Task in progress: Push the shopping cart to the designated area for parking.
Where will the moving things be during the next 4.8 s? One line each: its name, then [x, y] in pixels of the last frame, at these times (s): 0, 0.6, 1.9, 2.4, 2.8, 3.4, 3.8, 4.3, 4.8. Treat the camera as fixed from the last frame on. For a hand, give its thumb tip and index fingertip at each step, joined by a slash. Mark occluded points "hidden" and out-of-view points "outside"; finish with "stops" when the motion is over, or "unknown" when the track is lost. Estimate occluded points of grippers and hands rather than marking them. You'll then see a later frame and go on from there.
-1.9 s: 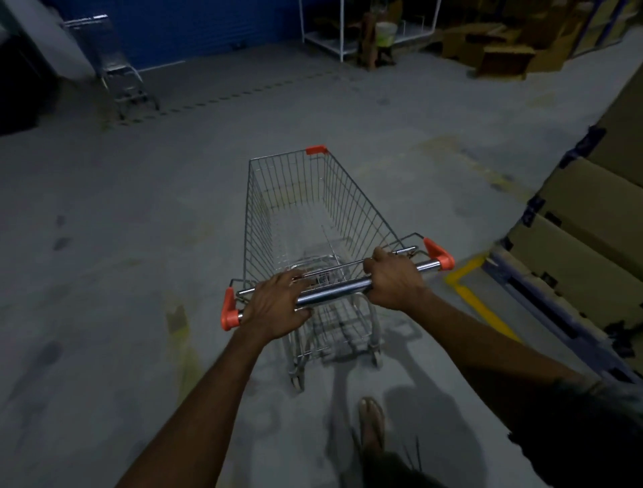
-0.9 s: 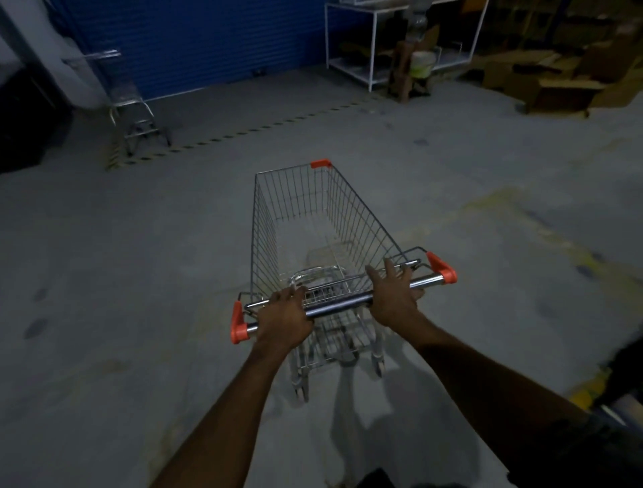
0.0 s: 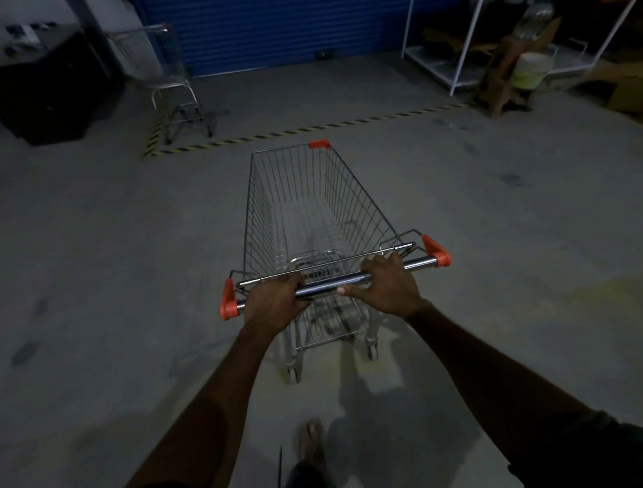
wire shopping cart with chrome handle: [318, 236] [272, 117] [252, 36] [247, 25] [238, 17] [231, 8] [229, 4] [212, 0] [203, 0]
left hand: [307, 299]/[294, 287] [273, 178]/[268, 153] [258, 71]/[253, 62] [248, 53]/[244, 49] [237, 45]/[235, 39] [225, 35]/[225, 35] [221, 30]/[221, 29] [206, 25]/[208, 23] [196, 26]/[199, 24]
right hand: [335, 285]/[363, 274] [284, 161]/[307, 169] [279, 68]/[277, 60] [267, 54]/[265, 48] [256, 45]/[256, 40] [242, 33]/[244, 30] [237, 28]/[239, 26] [223, 24]/[225, 20] [216, 23]/[216, 17]

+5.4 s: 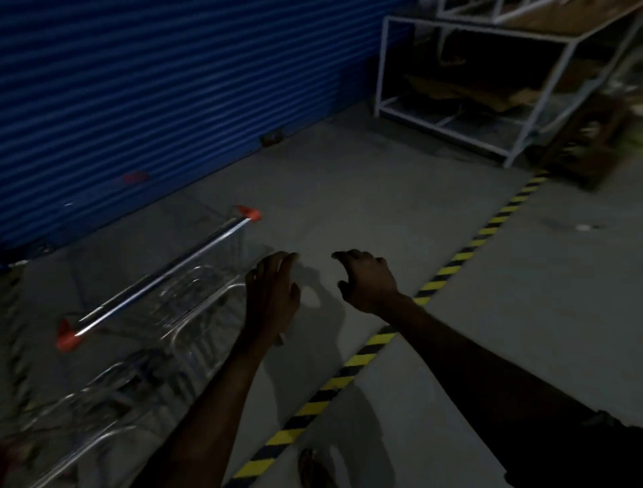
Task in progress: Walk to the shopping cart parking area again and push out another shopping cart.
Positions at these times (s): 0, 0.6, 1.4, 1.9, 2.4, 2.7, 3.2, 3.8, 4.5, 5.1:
left hand: [302, 295]/[303, 260] outside outside unknown
right hand: [350, 283]/[346, 252] outside outside unknown

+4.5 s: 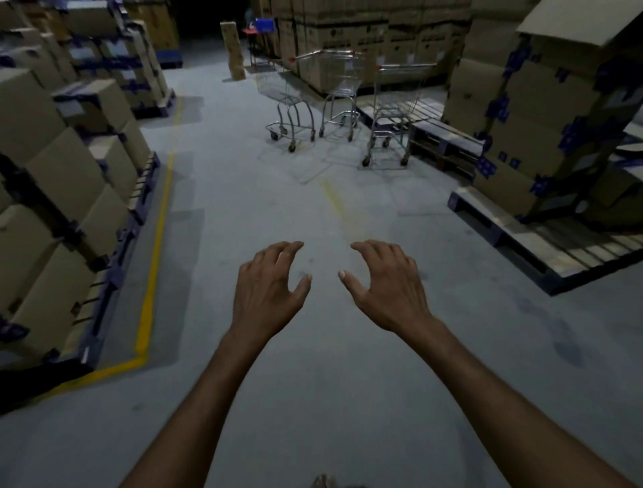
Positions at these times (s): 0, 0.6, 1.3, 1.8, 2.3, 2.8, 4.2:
left hand: [307, 276]/[298, 243] [333, 143]/[328, 124] [323, 90]/[318, 82] [330, 67]/[326, 61] [348, 57]/[345, 47] [368, 45]/[367, 40] [393, 67]/[392, 66]
right hand: [345, 272]/[356, 245] [351, 140]/[358, 129] [334, 92]/[338, 90] [339, 69]/[343, 72] [357, 58]/[362, 55] [373, 44]/[377, 44] [399, 70]/[403, 67]

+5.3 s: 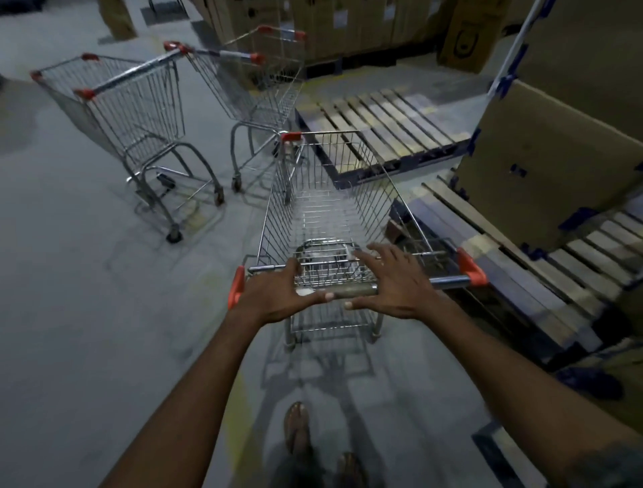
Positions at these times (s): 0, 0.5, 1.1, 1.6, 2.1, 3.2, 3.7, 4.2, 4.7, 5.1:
wire shopping cart with taped handle: [332, 229] [294, 267] [220, 340] [136, 460] outside outside hidden hidden hidden hidden
left hand: [332, 294]/[302, 264] [273, 416]/[244, 356] outside outside unknown
right hand: [347, 307]/[356, 255] [322, 411]/[309, 343] outside outside outside unknown

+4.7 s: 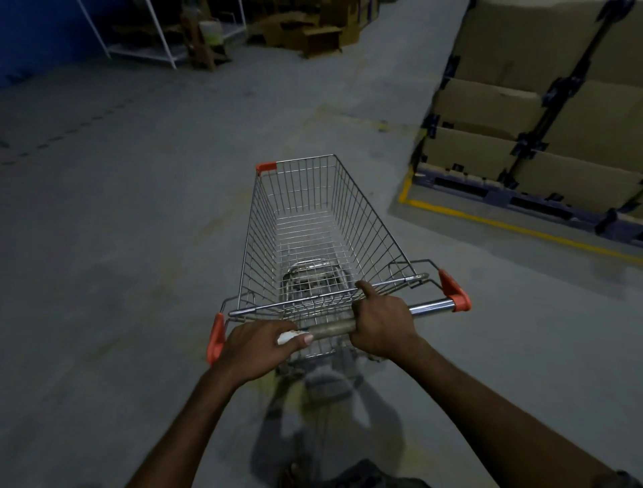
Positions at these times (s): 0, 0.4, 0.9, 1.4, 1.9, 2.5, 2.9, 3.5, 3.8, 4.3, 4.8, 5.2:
wire shopping cart with taped handle: [316, 254] [251, 258] [193, 257] [163, 238] [146, 199] [109, 162] [81, 141] [66, 106] [56, 92] [38, 79] [32, 60] [36, 47]
left hand: [311, 327]/[296, 335] [240, 331]/[217, 349] [196, 341]/[184, 301] [177, 306]/[152, 271] [153, 255]/[132, 231] [112, 207]/[92, 188] [81, 177]/[66, 160] [70, 137]/[57, 123] [65, 121]/[50, 110] [45, 100]/[32, 92] [41, 80]/[29, 72] [39, 74]/[31, 70]
right hand: [356, 331]/[361, 325] [296, 330]/[303, 324] [240, 323]/[246, 304] [221, 285]/[207, 251] [193, 236]/[177, 211] [147, 192]/[134, 174] [115, 167]/[106, 150] [95, 123]/[90, 116] [86, 108]/[81, 102] [70, 94]/[59, 84] [66, 73]/[58, 67] [65, 58]/[68, 57]

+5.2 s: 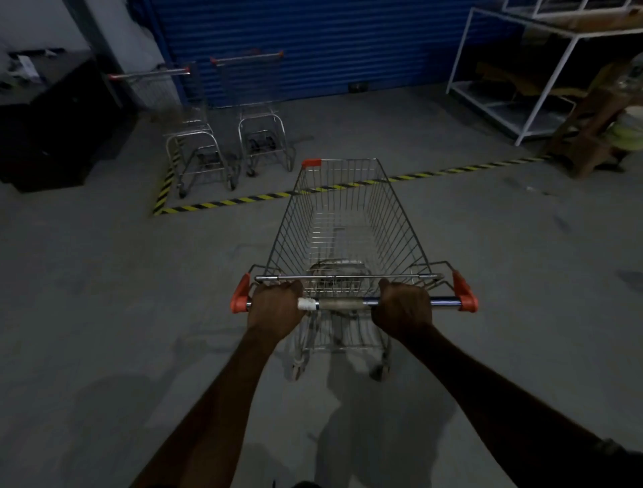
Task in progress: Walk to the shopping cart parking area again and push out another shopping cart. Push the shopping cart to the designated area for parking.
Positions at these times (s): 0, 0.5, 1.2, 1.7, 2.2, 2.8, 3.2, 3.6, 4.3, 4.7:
wire shopping cart with taped handle: [344, 250] [355, 205] [360, 160] [354, 140] [349, 120] [339, 104] [332, 97] [326, 93] stops
left hand: [300, 315]/[292, 306] [325, 221]/[316, 212] [358, 141]/[351, 126] [348, 112]/[343, 107] [342, 96]/[338, 91] [337, 73]/[332, 70] [329, 66]/[325, 68] [321, 66]/[320, 60] [318, 65]/[311, 55] [308, 70]/[298, 58]
right hand: [378, 306]/[387, 302] [385, 217]/[390, 218] [394, 136]/[393, 130] [381, 114]/[382, 119] [366, 87]/[366, 88] [360, 69]/[359, 71] [353, 64]/[354, 68] [346, 62]/[345, 61] [334, 56]/[328, 51] [318, 59]/[313, 58]

